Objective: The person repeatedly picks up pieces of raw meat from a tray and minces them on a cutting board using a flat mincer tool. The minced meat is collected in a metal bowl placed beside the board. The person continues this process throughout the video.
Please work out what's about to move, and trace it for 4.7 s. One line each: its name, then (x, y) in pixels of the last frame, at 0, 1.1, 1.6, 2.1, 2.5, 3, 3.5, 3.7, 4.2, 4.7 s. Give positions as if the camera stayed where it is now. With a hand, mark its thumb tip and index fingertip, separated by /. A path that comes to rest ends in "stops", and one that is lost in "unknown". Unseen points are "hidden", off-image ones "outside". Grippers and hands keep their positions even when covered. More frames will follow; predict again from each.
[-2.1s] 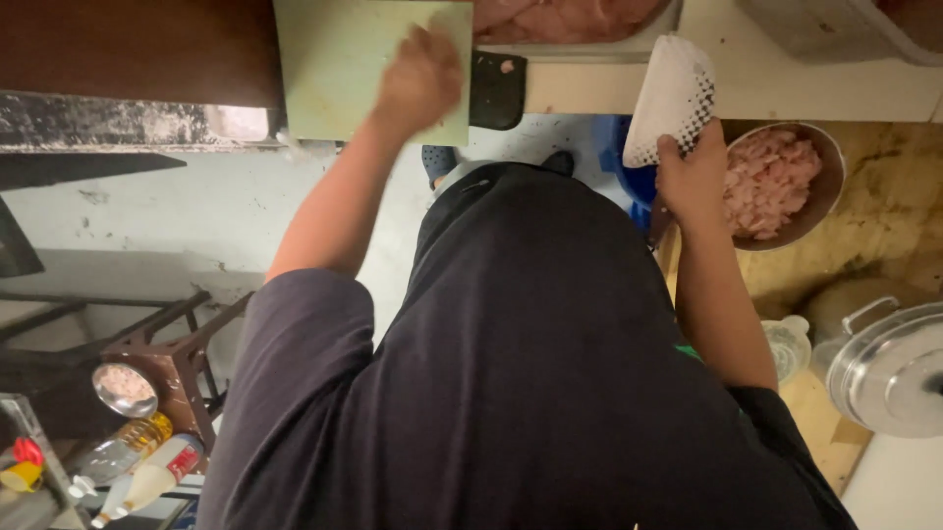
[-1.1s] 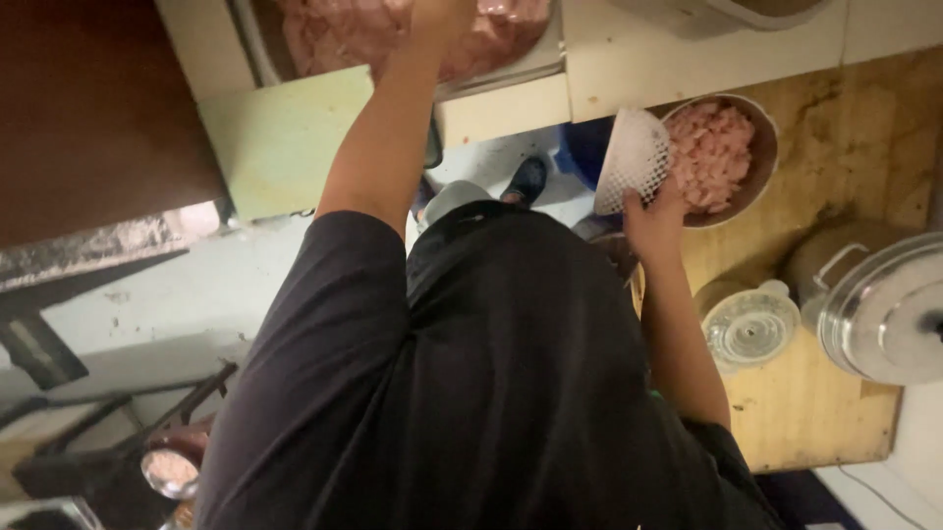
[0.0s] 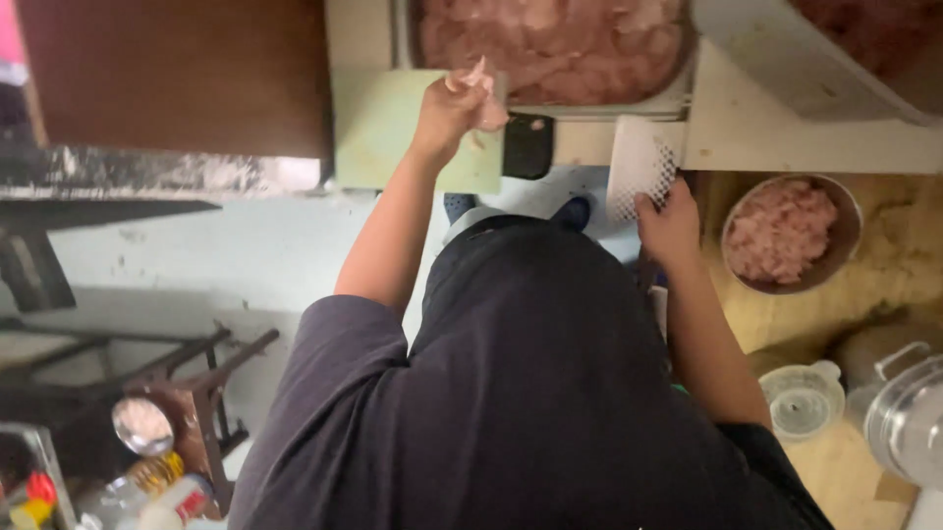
dimpled steel cleaver: (642, 166) (427, 128) (403, 125) (423, 129) (442, 136) (426, 127) (426, 128) (429, 139) (464, 169) (462, 145)
piece of raw meat: (485, 97) (404, 141) (399, 145) (392, 148) (407, 147) stops
left hand: (482, 86)/(480, 88) (400, 133)/(393, 111) (403, 143)/(388, 122) (392, 146)/(380, 123) (407, 145)/(387, 107) (407, 146)/(388, 109) (409, 146)/(386, 110) (407, 144)/(385, 110) (401, 159)/(405, 144) (393, 137)/(377, 133)
right hand: (642, 198)/(657, 195) (447, 152)/(458, 147) (428, 146)/(431, 134) (437, 149)/(449, 140) (457, 152)/(463, 108) (441, 144)/(448, 100) (438, 149)/(448, 105) (442, 162)/(451, 116) (483, 184)/(476, 138) (479, 167)/(477, 115)

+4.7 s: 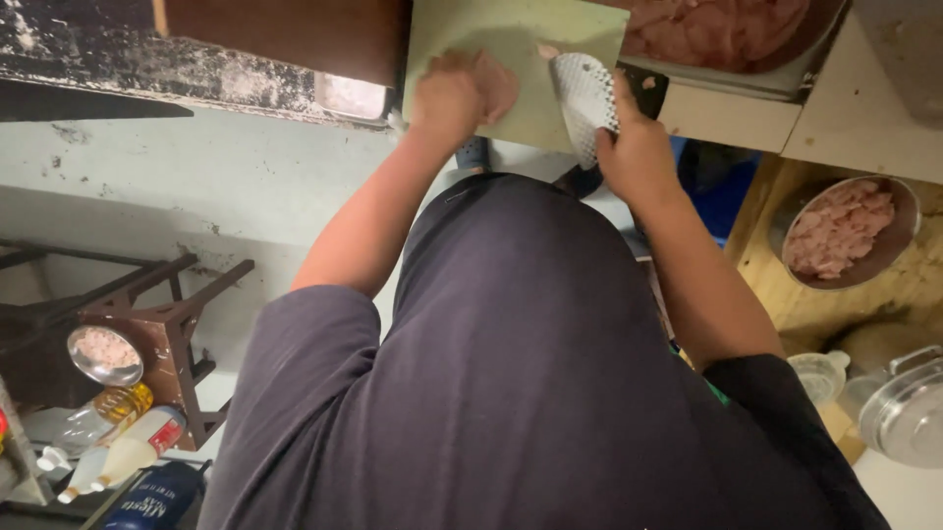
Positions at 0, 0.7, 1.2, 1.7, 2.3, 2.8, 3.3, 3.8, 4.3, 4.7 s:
dimpled steel cleaver: (586, 103) (559, 95) (515, 84) (533, 92) (510, 81) (524, 86) (512, 89) (506, 82) (489, 99) (484, 60)
piece of raw meat: (492, 85) (497, 84) (501, 103) (498, 100) (493, 100) (489, 97) (485, 102) (479, 102) (539, 81) (539, 81)
left hand: (479, 75)/(459, 67) (481, 87)/(470, 66) (503, 116)/(492, 79) (506, 117)/(488, 76) (486, 103)/(478, 80) (488, 106)/(473, 77) (482, 106)/(471, 85) (478, 108)/(465, 84) (469, 113)/(461, 97) (467, 105)/(453, 102)
right hand: (599, 132)/(615, 71) (576, 124)/(593, 117) (532, 113)/(544, 57) (546, 117)/(562, 84) (523, 109)/(529, 51) (538, 118)/(557, 56) (523, 120)/(533, 89) (522, 111)/(536, 52) (506, 127)/(496, 58) (485, 83)/(502, 73)

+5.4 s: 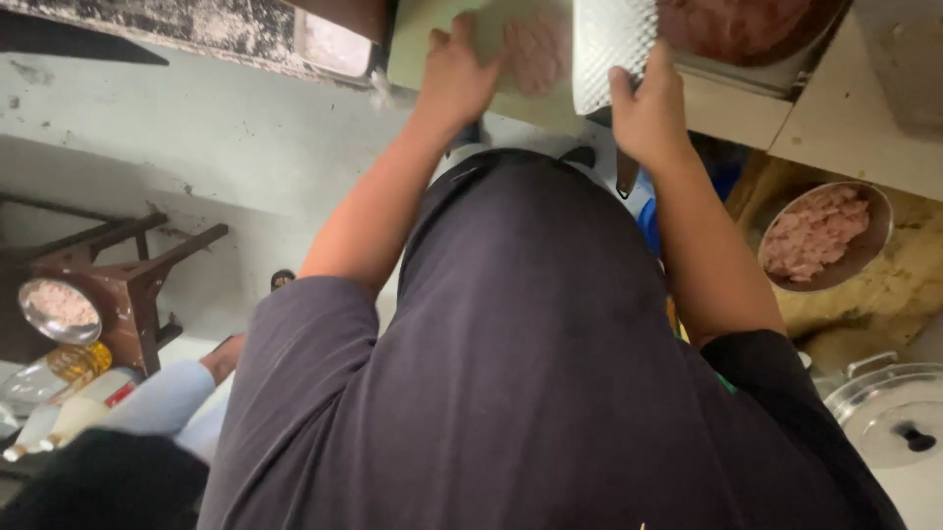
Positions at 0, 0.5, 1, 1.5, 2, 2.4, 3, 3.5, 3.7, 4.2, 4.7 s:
dimpled steel cleaver: (611, 44) (731, 112) (801, 164) (808, 196) (811, 192) (798, 206) (780, 165) (697, 104) (653, 77) (547, 37) outside
piece of raw meat: (533, 53) (587, 49) (602, 26) hidden hidden hidden hidden hidden hidden hidden hidden
piece of raw meat: hidden hidden hidden hidden hidden hidden outside (563, 40) (529, 48) (510, 52) (500, 60)
left hand: (499, 63)/(474, 22) (568, 48)/(572, 42) (584, 54)/(585, 32) unknown
right hand: (617, 72)/(631, 58) (727, 146)/(742, 140) (790, 196)/(805, 193) (797, 222)/(816, 214) (797, 223)/(819, 215) (789, 233)/(805, 238) (773, 197)/(787, 193) (696, 142)/(716, 137) (657, 114)/(676, 110) (563, 70)/(579, 49) (524, 16)/outside

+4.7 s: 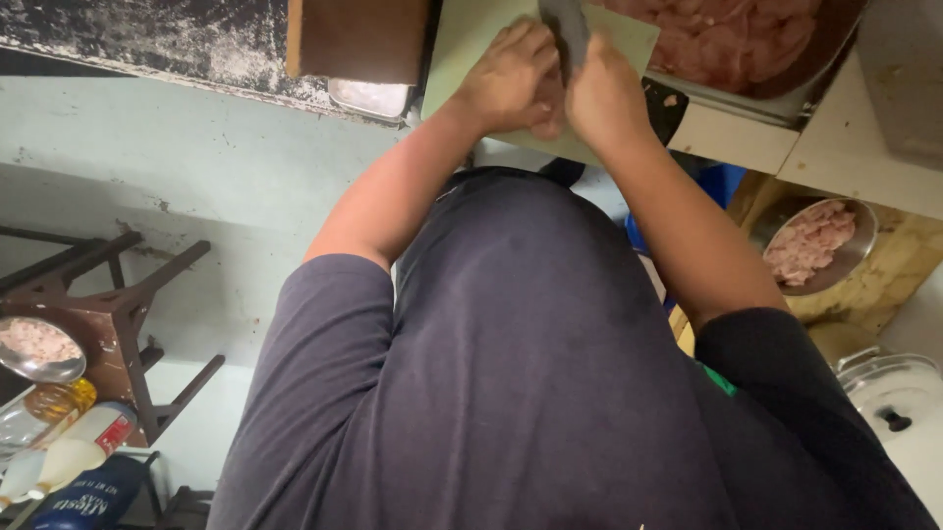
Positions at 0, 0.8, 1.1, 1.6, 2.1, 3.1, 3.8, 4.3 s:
dimpled steel cleaver: (564, 29) (578, 96) (553, 40) (597, 96) (584, 109) (578, 79) (591, 103) (612, 105)
piece of raw meat: (547, 106) (550, 114) (544, 115) (552, 109) (556, 117) (558, 122) (532, 116) (548, 102)
left hand: (547, 109)/(546, 69) (544, 110)/(545, 78) (547, 117)/(541, 82) (533, 110)/(542, 77) (552, 114)/(544, 61) (547, 120)/(559, 75) (527, 104)/(516, 72) (533, 103)/(530, 87)
right hand: (577, 68)/(595, 34) (595, 128)/(608, 108) (571, 71)/(576, 43) (609, 131)/(624, 106) (591, 133)/(620, 85) (571, 95)/(598, 53) (598, 136)/(615, 115) (617, 140)/(634, 119)

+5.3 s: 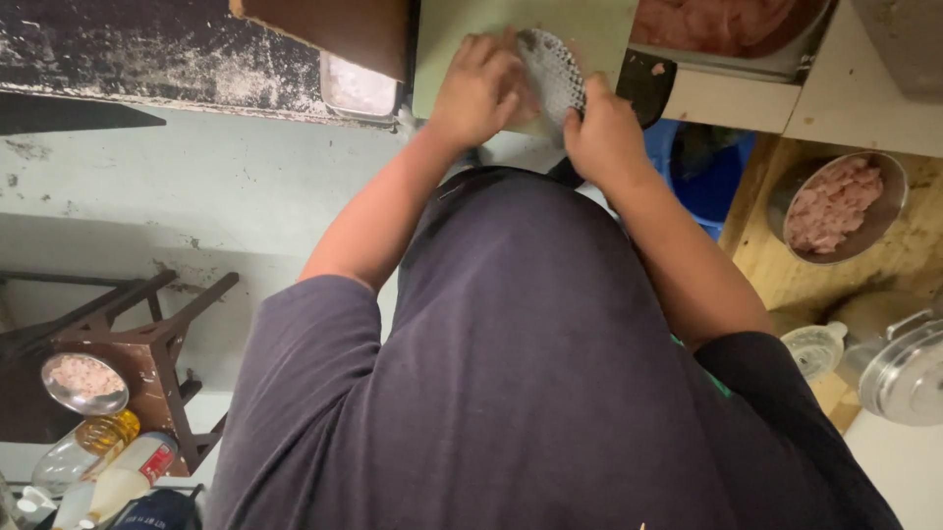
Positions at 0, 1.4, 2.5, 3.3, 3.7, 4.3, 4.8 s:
dimpled steel cleaver: (551, 78) (536, 79) (527, 86) (645, 60) (769, 92) (828, 160) (841, 189)
piece of raw meat: (522, 97) (515, 106) (559, 63) (559, 63) (592, 38) hidden hidden
left hand: (509, 94)/(514, 71) (511, 106)/(509, 89) (506, 107)/(498, 95) (526, 95)/(525, 65) (591, 61)/(594, 22) unknown
right hand: (570, 110)/(584, 103) (550, 109)/(564, 56) (538, 107)/(537, 30) (659, 102)/(675, 94) (765, 132)/(782, 127) (824, 189)/(842, 181) (836, 218)/(849, 217)

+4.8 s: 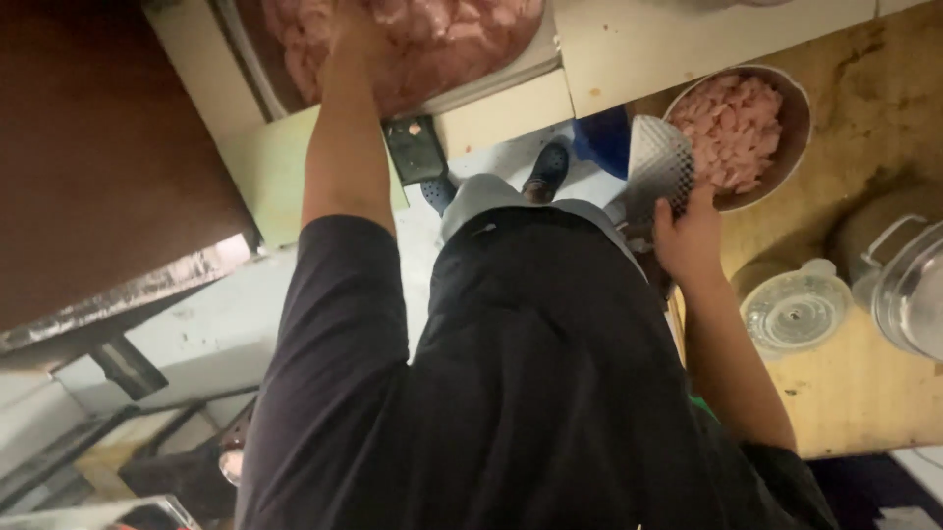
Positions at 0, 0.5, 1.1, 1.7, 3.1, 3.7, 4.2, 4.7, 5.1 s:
dimpled steel cleaver: (659, 169) (639, 176) (495, 161) (337, 200) (299, 194) (259, 184) (323, 196) stops
piece of raw meat: hidden (394, 37) (293, 227) (311, 206) (294, 220) (309, 231) (322, 225) stops
left hand: (376, 28)/(366, 22) (416, 69)/(406, 50) (300, 230)/(269, 221) (291, 178)/(284, 185) (294, 225)/(273, 213) (302, 227)/(285, 213) (308, 212)/(272, 194) (322, 218)/(281, 199) (319, 217)/(282, 200)
right hand: (663, 203)/(686, 192) (650, 206)/(670, 186) (518, 185)/(533, 171) (362, 216)/(373, 207) (326, 208)/(329, 203) (290, 193)/(287, 183) (340, 201)/(322, 166) (344, 199)/(326, 162) (347, 207)/(325, 171)

